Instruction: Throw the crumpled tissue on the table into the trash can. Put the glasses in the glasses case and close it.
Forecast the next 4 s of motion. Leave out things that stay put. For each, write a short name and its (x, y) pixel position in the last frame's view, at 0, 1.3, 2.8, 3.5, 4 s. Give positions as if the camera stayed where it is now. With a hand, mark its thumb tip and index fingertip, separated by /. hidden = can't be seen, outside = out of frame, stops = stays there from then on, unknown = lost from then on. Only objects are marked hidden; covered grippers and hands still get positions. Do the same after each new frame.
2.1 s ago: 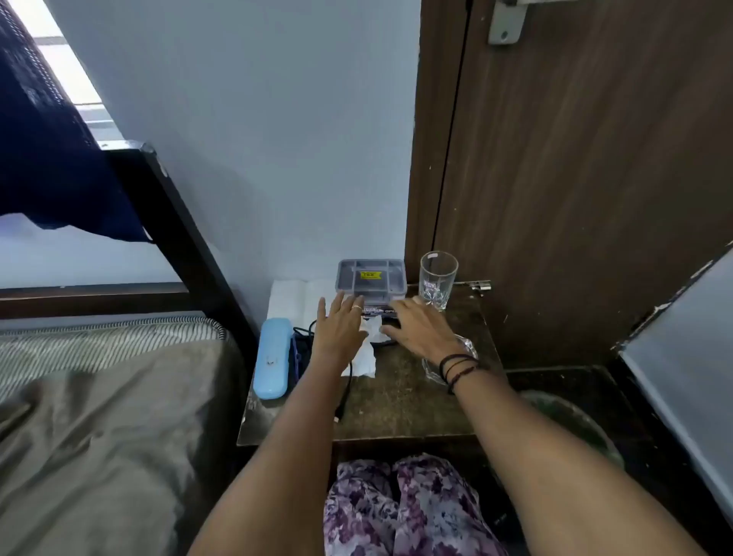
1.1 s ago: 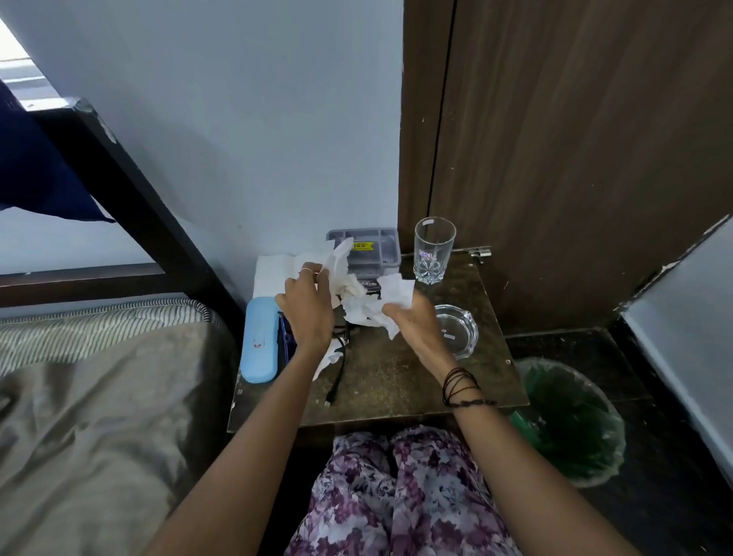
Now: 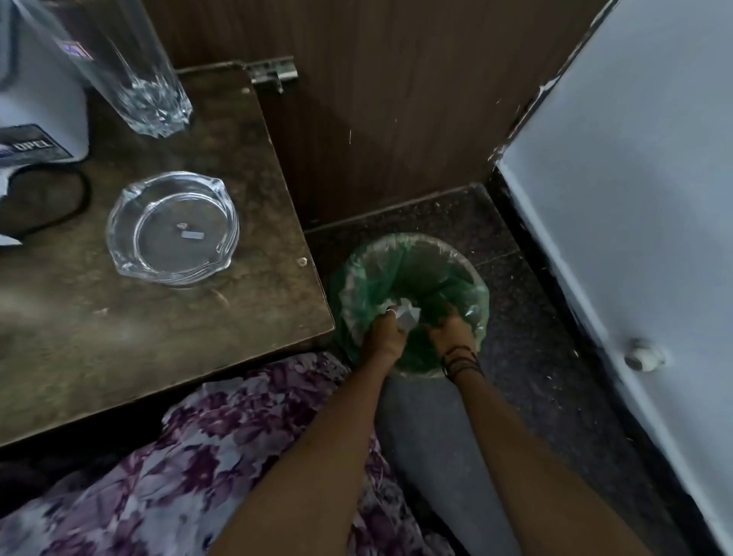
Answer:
crumpled white tissue: hidden outside (411, 303) hidden hidden
crumpled white tissue: hidden outside (426, 299) hidden hidden
left hand: (404, 331)/(399, 315) outside (392, 299)/(395, 301) (405, 299)/(418, 266) outside
right hand: (422, 325)/(434, 310) outside (436, 308)/(432, 305) (429, 276)/(420, 266) outside

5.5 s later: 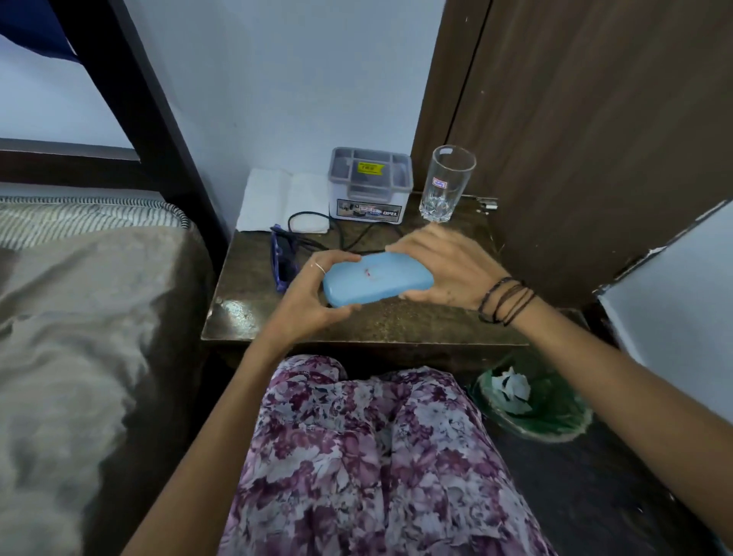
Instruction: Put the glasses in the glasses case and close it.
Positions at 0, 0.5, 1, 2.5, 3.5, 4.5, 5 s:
light blue glasses case: (377, 279) (384, 308) (378, 305) (380, 300) (392, 296) (390, 288) (389, 300)
blue sunglasses: (283, 258) (283, 258) (283, 258) (287, 266) (372, 267) (391, 307) (391, 307)
left hand: (357, 308)/(360, 262) (371, 332)/(349, 276) (372, 328)/(340, 267) (371, 320)/(331, 255) (374, 321)/(337, 262) (376, 322)/(345, 263) (379, 322)/(330, 258)
right hand: (400, 291)/(391, 247) (409, 334)/(408, 290) (398, 321)/(397, 288) (287, 232)/(290, 240) (384, 257)/(381, 254) (411, 260)/(403, 238) (427, 306)/(414, 284)

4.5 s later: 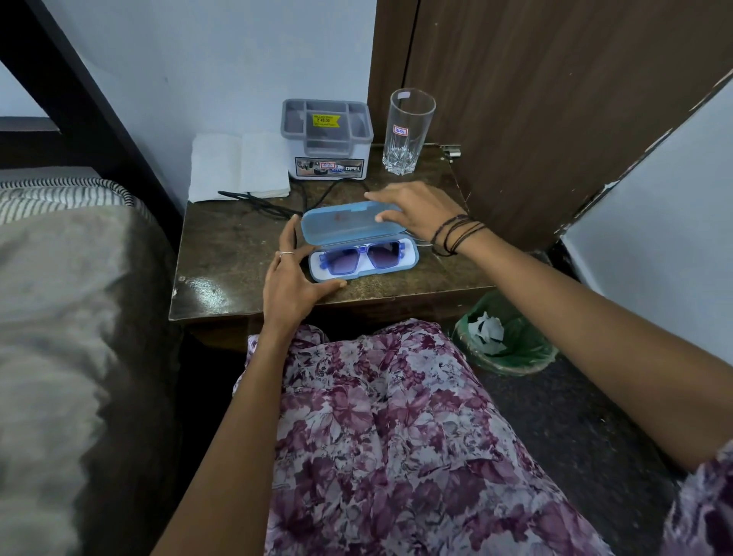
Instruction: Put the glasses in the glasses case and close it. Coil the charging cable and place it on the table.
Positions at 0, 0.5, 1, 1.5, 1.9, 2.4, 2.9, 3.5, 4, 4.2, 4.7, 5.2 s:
light blue glasses case: (360, 243) (360, 255) (364, 260) (376, 219) (358, 204) (298, 202) (187, 249) (210, 240) stops
black charging cable: (292, 206) (292, 206) (292, 206) (292, 206) (292, 206) (292, 206) (292, 206) (292, 206) (287, 200) (314, 197) (392, 212) (418, 209)
left hand: (349, 279)/(310, 223) (352, 278)/(293, 219) (349, 272)/(332, 241) (347, 241)/(341, 195) (325, 237)/(313, 191) (259, 220)/(257, 205) (167, 252)/(164, 245) (199, 237)/(188, 221) (298, 249)/(295, 236) (316, 240)/(325, 239) (315, 158)/(315, 134) (310, 189)/(334, 197)
right hand: (378, 213)/(367, 191) (399, 257)/(383, 237) (402, 277)/(393, 234) (413, 233)/(407, 185) (378, 215)/(411, 159) (298, 201)/(303, 197) (191, 248)/(202, 251) (248, 233)/(253, 239) (290, 227)/(294, 224) (312, 216)/(318, 199) (315, 212)/(307, 234) (327, 178)/(336, 187)

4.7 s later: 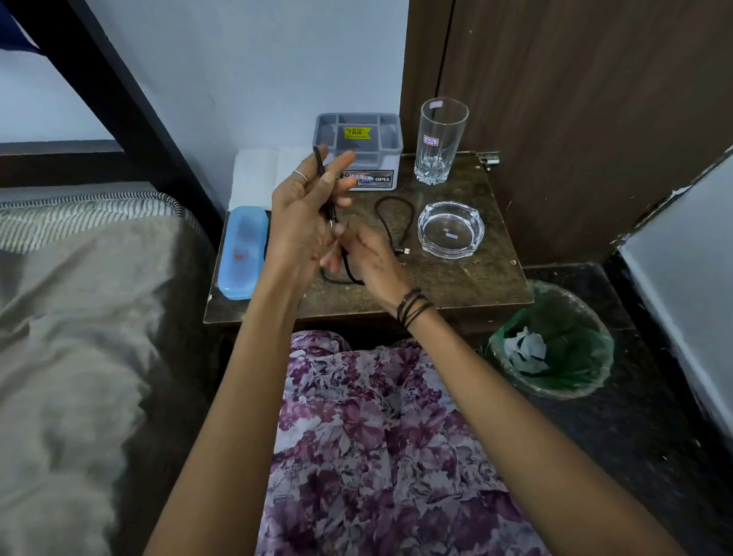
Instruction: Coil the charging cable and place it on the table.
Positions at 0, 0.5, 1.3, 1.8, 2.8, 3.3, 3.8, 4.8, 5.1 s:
black charging cable: (346, 250) (362, 251) (323, 204) (342, 207) (327, 208) (341, 241) (329, 246) (317, 245) (316, 235)
left hand: (335, 174)/(336, 150) (332, 203)/(354, 211) (337, 204)/(350, 188) (332, 177)/(373, 169) (318, 182)/(343, 171) (352, 222)/(364, 260) (299, 210)/(312, 255) (316, 238)/(328, 233) (317, 214)/(335, 223)
right hand: (335, 226)/(327, 248) (345, 193)/(355, 201) (347, 244)/(362, 261) (364, 203)/(362, 235) (346, 242)/(362, 270) (365, 205)/(361, 198) (398, 183)/(389, 185) (374, 207)/(359, 203) (351, 241)/(345, 197)

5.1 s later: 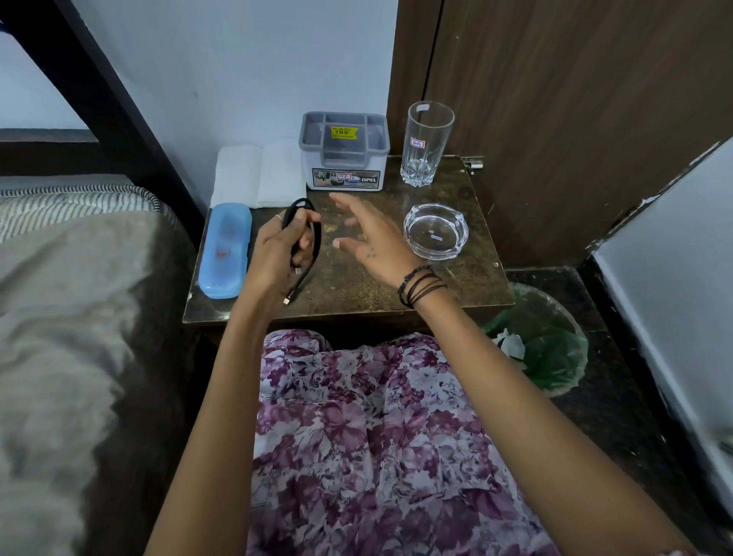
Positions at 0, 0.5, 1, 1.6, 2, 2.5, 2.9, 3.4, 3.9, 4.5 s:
black charging cable: (304, 232) (306, 224) (290, 222) (334, 251) (347, 257) (340, 268) (339, 267) (331, 273) (343, 271) (341, 278)
left hand: (302, 212)/(321, 222) (287, 192)/(318, 204) (309, 226)/(315, 231) (327, 230)/(356, 253) (344, 247)/(348, 247) (323, 247)/(328, 235) (317, 264)/(324, 260) (310, 262)/(318, 259) (333, 263)/(344, 269) (332, 268)/(344, 279)
right hand: (337, 240)/(331, 196) (327, 237)/(312, 244) (326, 255)/(321, 259) (337, 207)/(342, 201) (344, 215)/(344, 213) (327, 244)/(368, 209) (339, 263)/(350, 235) (336, 276)/(353, 245) (348, 268)/(360, 242) (343, 277)/(336, 269)

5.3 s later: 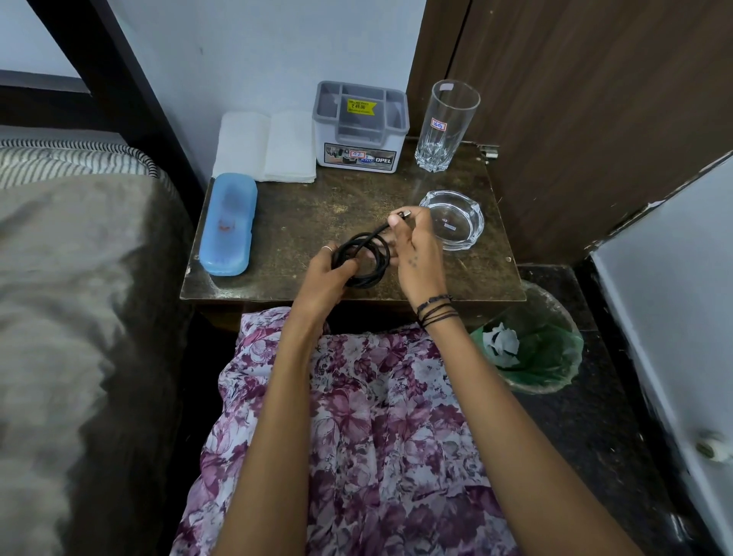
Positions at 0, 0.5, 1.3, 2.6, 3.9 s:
black charging cable: (362, 258) (357, 264) (357, 259) (375, 245) (355, 255)
left hand: (357, 258)/(360, 250) (346, 259)/(359, 245) (342, 255)/(349, 249) (370, 247)/(373, 235) (346, 236)/(352, 243)
right hand: (392, 211)/(391, 216) (387, 230)/(378, 232) (354, 264)/(350, 265) (391, 247)/(389, 232) (369, 249)/(368, 239)

